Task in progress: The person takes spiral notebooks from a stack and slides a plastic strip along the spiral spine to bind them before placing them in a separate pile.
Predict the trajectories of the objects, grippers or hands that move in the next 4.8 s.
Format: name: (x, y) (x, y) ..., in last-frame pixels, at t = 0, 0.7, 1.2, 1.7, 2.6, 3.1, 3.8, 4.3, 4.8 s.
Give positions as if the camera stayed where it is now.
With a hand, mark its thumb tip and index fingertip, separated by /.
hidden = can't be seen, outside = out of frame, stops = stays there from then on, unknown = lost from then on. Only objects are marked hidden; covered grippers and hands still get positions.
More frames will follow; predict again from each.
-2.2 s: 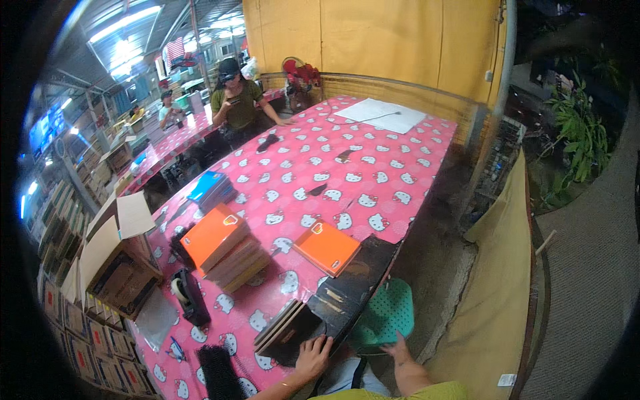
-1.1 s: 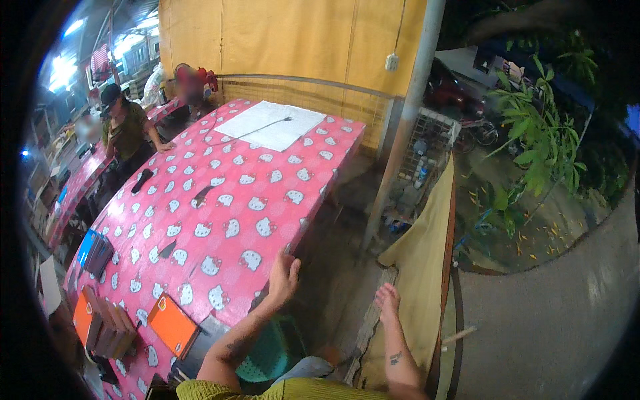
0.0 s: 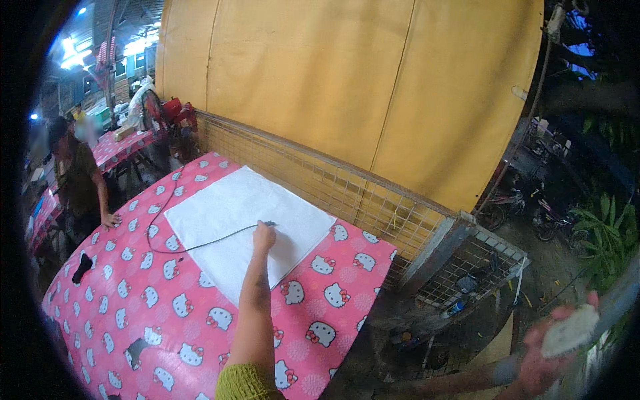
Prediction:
black power plug with cord: (268, 224) (255, 224) (291, 241) (333, 196) (269, 90) stops
white corded power socket: (570, 332) (577, 339) (582, 344) hidden hidden hidden hidden hidden hidden
left hand: (273, 227)/(263, 224) (260, 225)/(252, 221) (284, 239)/(284, 242) (301, 291)/(318, 248) outside unknown
right hand: (562, 349)/(585, 289) (598, 321)/(580, 300) (558, 356)/(581, 279) (419, 358)/(453, 222) (330, 344)/(356, 293) unknown

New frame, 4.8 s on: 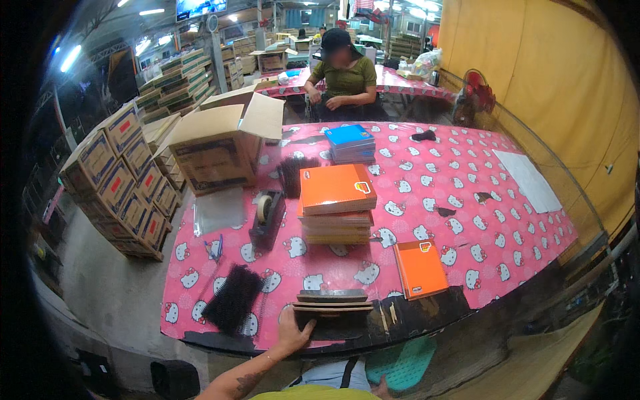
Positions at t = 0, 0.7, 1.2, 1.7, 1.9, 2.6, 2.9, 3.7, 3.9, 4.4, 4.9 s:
orange notebook: (337, 186) (337, 186) (334, 188) (382, 278) (378, 283) (347, 304) (353, 305) (353, 305) (353, 305) (353, 304) (369, 298)
left hand: (313, 321)/(299, 307) (304, 281)/(303, 274) (325, 209)/(330, 199) (369, 288)/(375, 274) (382, 289)/(389, 277) (280, 301)/(261, 293) (250, 296)/(242, 292) (272, 295)/(266, 291) (273, 293)/(267, 288) (302, 315)/(297, 300) (348, 313)/(337, 296)
right hand: (364, 377)/(375, 372) (366, 308)/(372, 291) (367, 311)/(357, 297) (389, 284)/(387, 273) (385, 288)/(384, 281) (373, 304)/(370, 289) (397, 272)/(390, 265) (404, 276)/(403, 259) (402, 277)/(401, 260) (408, 276)/(408, 263) (404, 293)/(399, 265)

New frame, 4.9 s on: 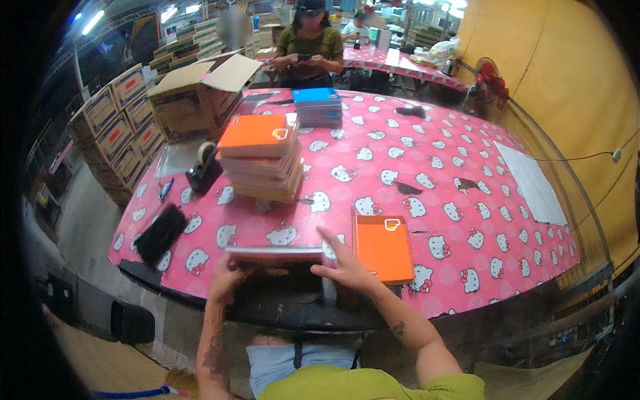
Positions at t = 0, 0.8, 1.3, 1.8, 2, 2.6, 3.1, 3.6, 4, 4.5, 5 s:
orange notebook: (275, 262) (294, 267) (294, 264) (294, 262) (295, 260) (296, 260) (291, 261) (292, 265) (286, 260) stops
thin black spiral coil: hidden (209, 270) (222, 256) (233, 247) (233, 242) (240, 244) (250, 244) (276, 250) stops
left hand: (251, 273)/(247, 251) (235, 257)/(234, 250) (242, 248)/(241, 240) (253, 253)/(254, 240) (255, 251)/(253, 240) (277, 279)/(254, 246) (291, 299)/(281, 264) (295, 299)/(290, 266) (301, 280)/(289, 238) (306, 250)/(291, 210) (322, 268)/(309, 229)
right hand: (313, 267)/(317, 232) (255, 251)/(261, 248) (256, 251)/(260, 247) (263, 250)/(264, 243) (278, 257)/(274, 247) (273, 252)/(271, 245) (292, 255)/(286, 245) (311, 259)/(318, 232) (304, 259)/(307, 251) (314, 263)/(313, 254) (313, 263)/(309, 256)

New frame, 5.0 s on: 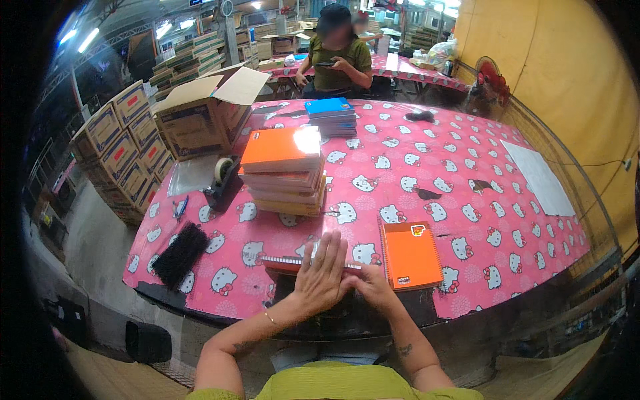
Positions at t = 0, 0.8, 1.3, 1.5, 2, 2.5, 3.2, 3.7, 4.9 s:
orange notebook: (313, 274) (309, 273) (381, 254) (413, 220) (407, 252) stops
orange notebook: (282, 146) (282, 146) (282, 146) (282, 146) (282, 146) (282, 146) (329, 228) (328, 246) (326, 269)
thin black spiral coil: (311, 263) (307, 263) (345, 258) (357, 256) (383, 252) (389, 256) hidden hidden hidden
left hand: (354, 280)/(339, 242) (345, 274)/(342, 265) (385, 245)/(405, 231) (420, 223)/(435, 209) (398, 296)/(404, 271) (353, 229)/(359, 213) (327, 226)/(334, 209) (332, 255)/(340, 236) (250, 254)/(246, 244)
right hand: (344, 275)/(339, 268) (354, 267)/(357, 264) (422, 251)/(459, 221) (445, 234)/(444, 218) (433, 261)/(437, 253) (448, 261)/(458, 249) (357, 248)/(362, 227) (348, 267)/(350, 251) (298, 270)/(297, 255)

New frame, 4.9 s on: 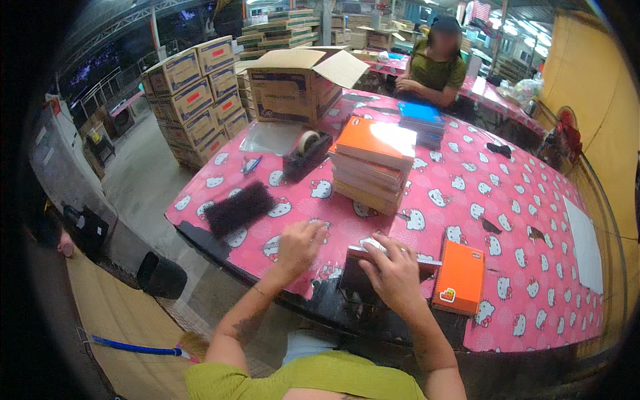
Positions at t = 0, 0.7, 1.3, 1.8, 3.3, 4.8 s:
thin black spiral coil: (312, 236) (329, 248) (343, 244) (345, 241) (357, 246) (374, 251)
left hand: (320, 231)/(320, 220) (344, 249)/(347, 238) (355, 250)/(356, 240) (361, 245)/(352, 239) (380, 292)/(378, 253) (384, 294)/(380, 254)
right hand: (368, 260)/(372, 246) (362, 251)/(364, 246) (367, 251)/(370, 247) (377, 260)/(377, 249) (395, 262)/(392, 252) (397, 266)/(400, 261)

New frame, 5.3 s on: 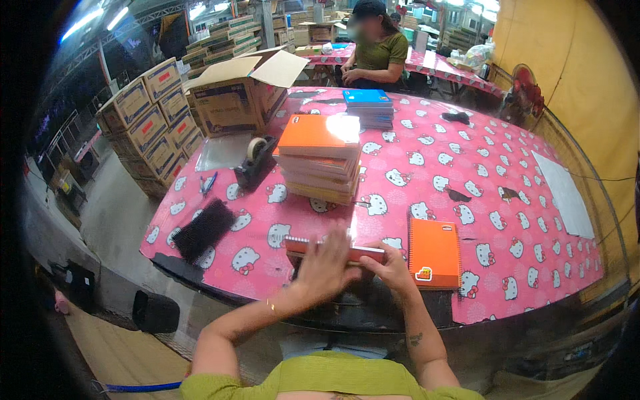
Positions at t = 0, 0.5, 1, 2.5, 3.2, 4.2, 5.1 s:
orange notebook: (336, 256) (334, 255) (331, 253) (441, 231) (432, 252) stops
orange notebook: (319, 133) (319, 133) (319, 133) (319, 133) (318, 135) (363, 241) (349, 258)
thin black spiral coil: (332, 244) (333, 244) (333, 244) (480, 239) hidden (457, 257) hidden
left hand: (357, 275)/(344, 234) (367, 261)/(353, 219) (371, 271)/(360, 230) (377, 212)/(379, 188) (312, 157)/(315, 143) (361, 242)/(371, 224) (219, 222)/(213, 218)
right hand: (361, 259)/(359, 252) (363, 262)/(358, 252) (361, 261)/(356, 252) (469, 239)/(472, 222) (405, 230)/(420, 214) (376, 259)/(390, 243) (368, 260)/(380, 245)

